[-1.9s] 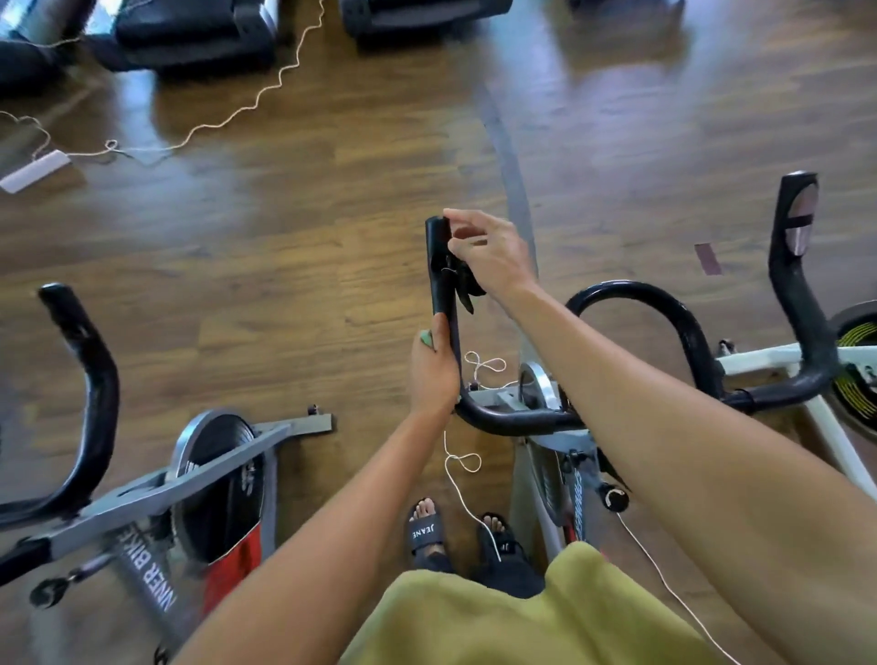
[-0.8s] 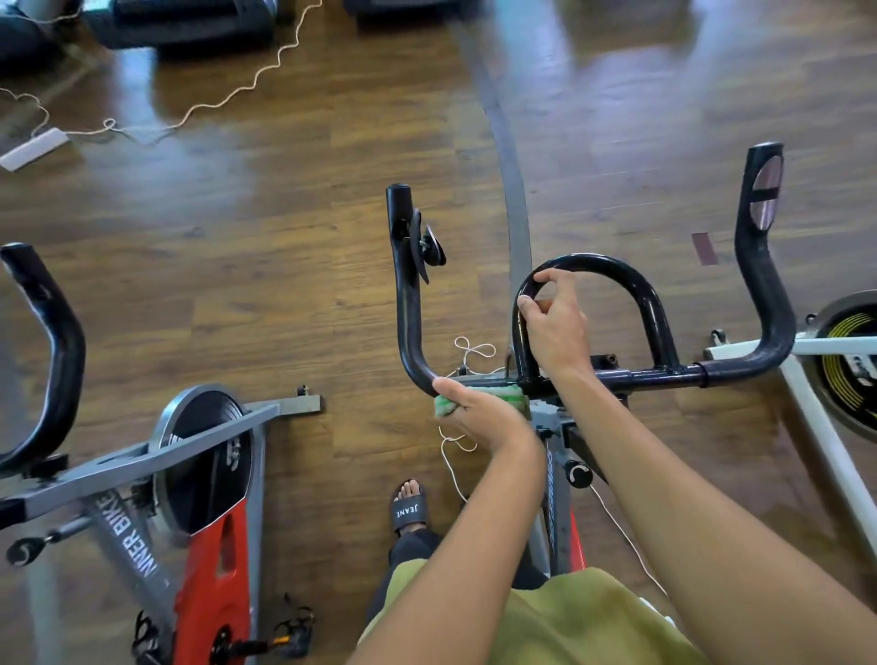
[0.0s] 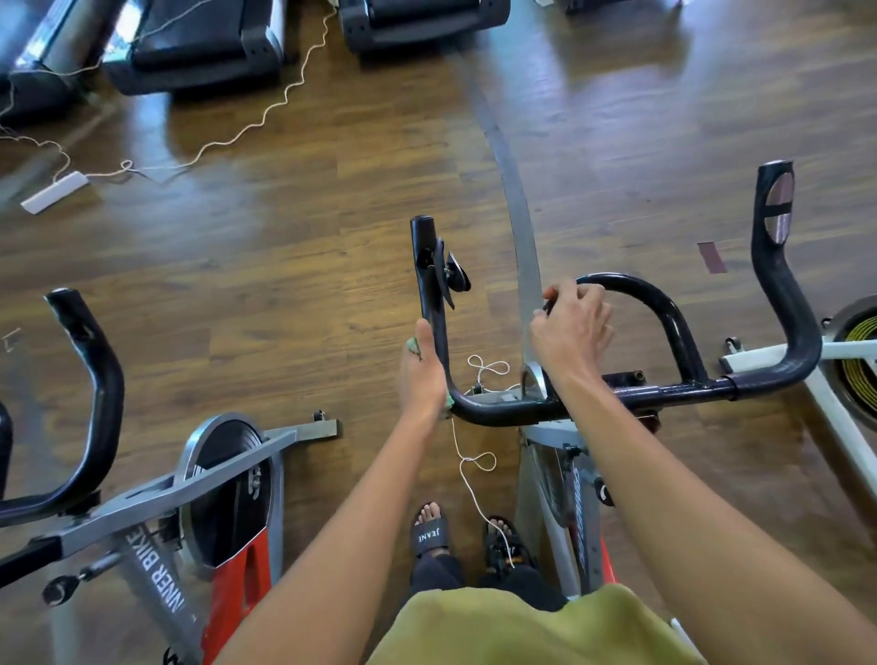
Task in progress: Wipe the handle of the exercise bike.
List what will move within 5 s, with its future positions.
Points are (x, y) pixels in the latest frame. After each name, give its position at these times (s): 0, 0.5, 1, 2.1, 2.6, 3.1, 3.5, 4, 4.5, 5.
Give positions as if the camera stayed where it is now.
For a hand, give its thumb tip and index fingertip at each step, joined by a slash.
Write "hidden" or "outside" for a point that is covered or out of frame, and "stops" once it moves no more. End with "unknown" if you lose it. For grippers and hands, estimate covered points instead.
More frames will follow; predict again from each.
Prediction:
green checked cleaning cloth: (425, 367) (408, 240) (376, 286) (521, 350) (489, 324) (436, 239) (442, 234) (422, 260) (426, 328) (435, 369)
loose black and silver pulse sensor: (449, 274) (449, 274) (449, 274) hidden hidden (403, 272) (404, 263) (404, 270) (414, 276) (413, 279)
left hand: (421, 318)/(440, 348) (415, 193)/(421, 228) (391, 241)/(392, 271) (463, 286)/(458, 290) (439, 297)/(419, 277) (413, 271)/(403, 257) (424, 264)/(413, 238) (413, 254)/(423, 234) (415, 240)/(427, 242) (421, 236)/(426, 240)
right hand: (543, 312)/(548, 298) (538, 308)/(542, 299) (485, 302)/(489, 292) (530, 328)/(512, 313) (481, 302)/(481, 294) (421, 241)/(449, 198) (426, 230)/(454, 195) (413, 265)/(447, 224) (423, 354)/(448, 303) (421, 394)/(450, 343)

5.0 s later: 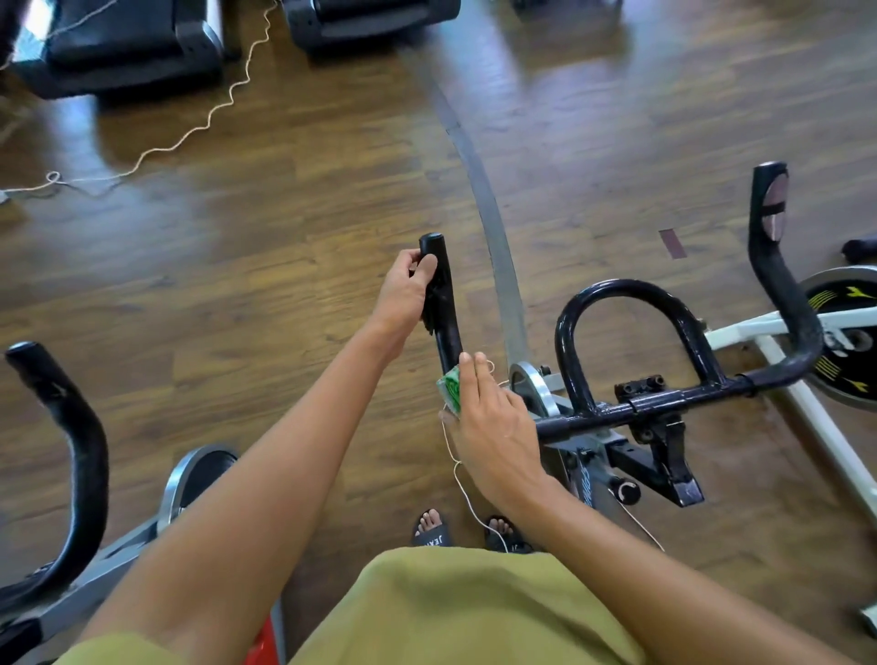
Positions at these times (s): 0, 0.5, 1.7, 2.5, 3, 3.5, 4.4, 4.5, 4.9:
green checked cleaning cloth: (455, 391) (546, 429) (491, 273) (458, 289) (460, 304) (490, 410) (510, 396) (533, 373) (662, 396)
loose black and silver pulse sensor: (426, 299) (433, 303) (431, 300) (430, 302) (430, 304) (431, 304) (439, 296) stops
left hand: (431, 254)/(436, 257) (431, 256)/(436, 260) (433, 257)/(439, 258) (431, 256)/(432, 258) (431, 255)/(430, 258) (429, 256)/(428, 258) (431, 261)/(409, 250) (454, 272)/(428, 244) (561, 328)/(571, 311)
right hand: (444, 418)/(469, 362) (560, 448)/(522, 398) (483, 262)/(483, 229) (446, 281)/(442, 270) (445, 304)/(438, 296) (491, 419)/(499, 413) (509, 398)/(510, 398) (531, 367)/(518, 363) (681, 368)/(633, 355)

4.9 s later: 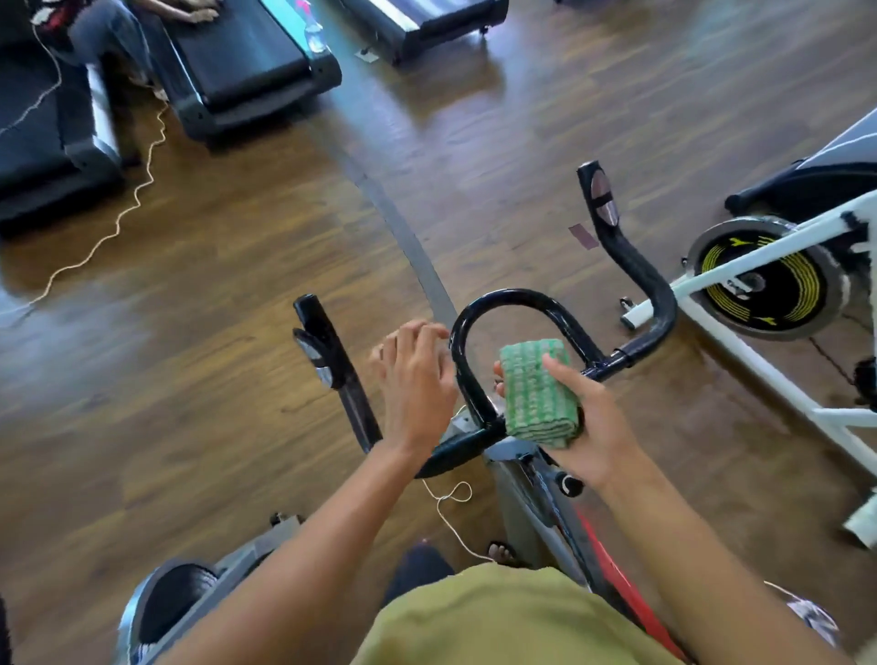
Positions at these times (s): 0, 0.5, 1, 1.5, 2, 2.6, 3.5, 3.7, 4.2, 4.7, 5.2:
green checked cleaning cloth: (539, 392) (543, 411) (494, 415) (486, 412) (496, 401) (549, 363) (531, 384) (503, 398) (495, 414) (468, 376) (460, 355)
left hand: (441, 354)/(447, 335) (487, 309)/(494, 289) (480, 302)/(497, 295) (481, 303)/(499, 294) (482, 303)/(499, 293) (482, 301)/(498, 292) (482, 300)/(498, 291) (482, 300)/(497, 290) (483, 300)/(498, 292) (480, 303)/(494, 295) (477, 291)/(487, 287)
right hand: (544, 362)/(508, 361) (537, 390)/(555, 377) (472, 428)/(521, 415) (469, 421)/(514, 407) (483, 407)/(528, 399) (529, 376)/(580, 357) (523, 382)/(560, 376) (490, 392)/(531, 389) (480, 414)/(527, 387) (443, 375)/(473, 339) (436, 356)/(458, 320)

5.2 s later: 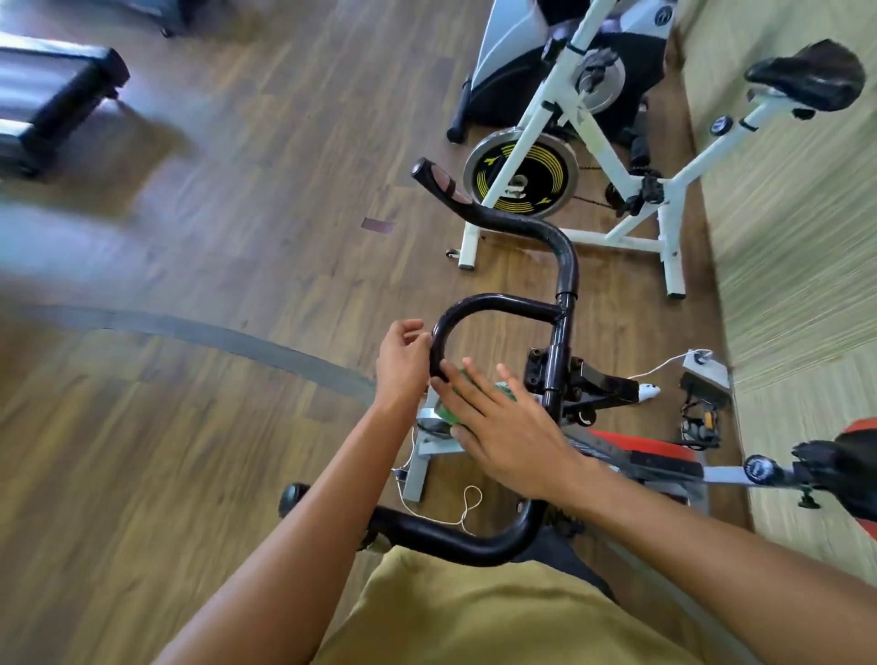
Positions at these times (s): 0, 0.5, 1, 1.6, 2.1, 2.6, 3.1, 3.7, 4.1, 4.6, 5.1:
green checked cleaning cloth: (473, 403) (497, 390) (479, 387) (451, 366) (469, 306) (520, 296) (520, 295) (519, 294) (500, 308) (476, 325) (452, 343)
left hand: (426, 336)/(426, 326) (478, 384)/(479, 363) (494, 389)/(438, 381) (470, 372)/(433, 337) (477, 320)/(473, 272) (541, 299)/(519, 285) (557, 298)/(537, 299) (569, 300)/(554, 272) (556, 291)/(544, 295) (542, 280)/(525, 308) (434, 303)/(435, 326)
right hand: (456, 423)/(440, 376) (480, 410)/(479, 403) (524, 343)/(516, 326) (543, 327)/(549, 294) (564, 319)/(580, 295) (580, 312)/(582, 296) (588, 312)/(588, 293) (589, 314)/(587, 293) (584, 312)/(585, 294) (585, 310)/(581, 295) (564, 313)/(574, 292)

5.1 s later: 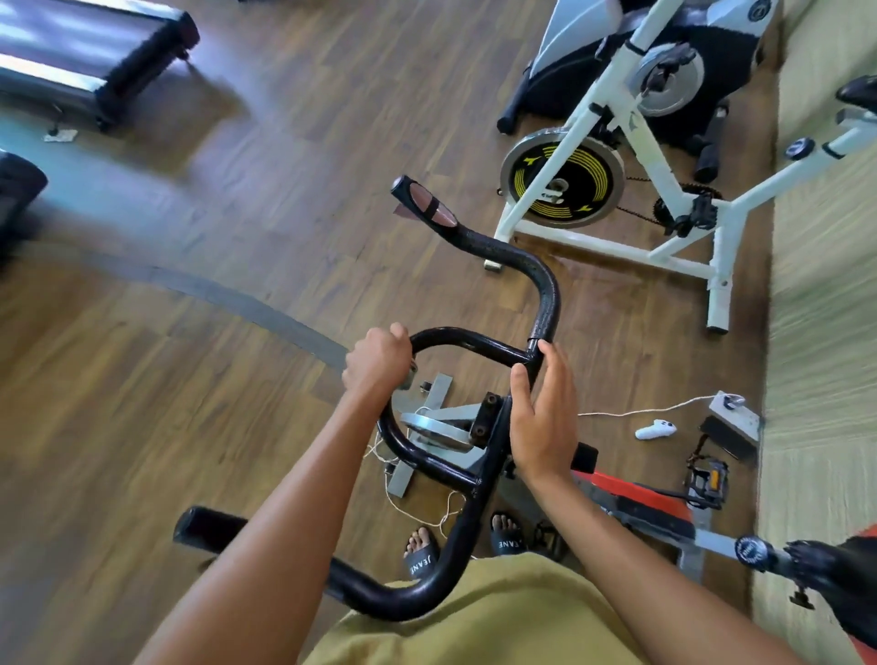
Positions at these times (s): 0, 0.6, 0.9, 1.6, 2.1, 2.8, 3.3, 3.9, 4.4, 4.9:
green checked cleaning cloth: (406, 373) (442, 468) (438, 467) (394, 447) (432, 410) (425, 437) (401, 414) (446, 349) (421, 356) (400, 433)
left hand: (392, 330)/(392, 353) (402, 463)/(434, 451) (389, 431)/(431, 441) (384, 459)/(394, 412) (429, 418)/(433, 391) (379, 364)/(399, 366) (369, 374)/(400, 363) (380, 338)/(396, 371) (378, 341)/(397, 380) (383, 341)/(381, 383)
right hand: (522, 364)/(542, 339) (510, 371)/(537, 337) (512, 369)/(537, 336) (434, 412)/(432, 389) (424, 395)/(411, 377) (434, 457)/(437, 451) (390, 426)/(392, 422) (461, 346)/(462, 345) (435, 345)/(431, 338) (393, 458)/(406, 431)

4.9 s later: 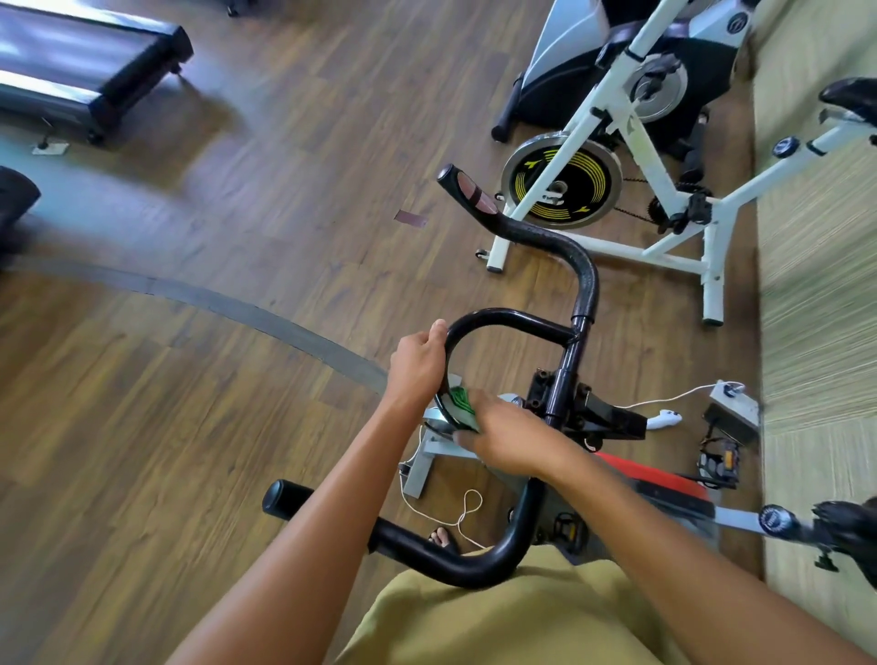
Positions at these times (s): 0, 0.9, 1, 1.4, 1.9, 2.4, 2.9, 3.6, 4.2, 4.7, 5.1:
green checked cleaning cloth: (460, 407) (564, 332) (564, 329) (583, 325) (571, 300) (570, 275) (549, 213) (452, 189) (505, 229) (577, 260) (581, 275)
left hand: (439, 320)/(440, 359) (541, 339)/(538, 304) (538, 339)/(535, 300) (530, 323)/(533, 305) (521, 293)/(508, 317) (523, 283)/(510, 302) (486, 275)/(475, 314) (485, 272)/(470, 312) (486, 273)/(471, 313) (489, 276)/(478, 317) (491, 275)/(481, 313)
right hand: (458, 429)/(464, 407) (561, 353)/(571, 304) (565, 351)/(570, 299) (583, 341)/(582, 295) (567, 328)/(578, 278) (574, 305)/(581, 248) (559, 224)/(552, 182) (447, 204)/(443, 158) (510, 249)/(509, 202) (565, 277)/(608, 238) (565, 288)/(615, 258)

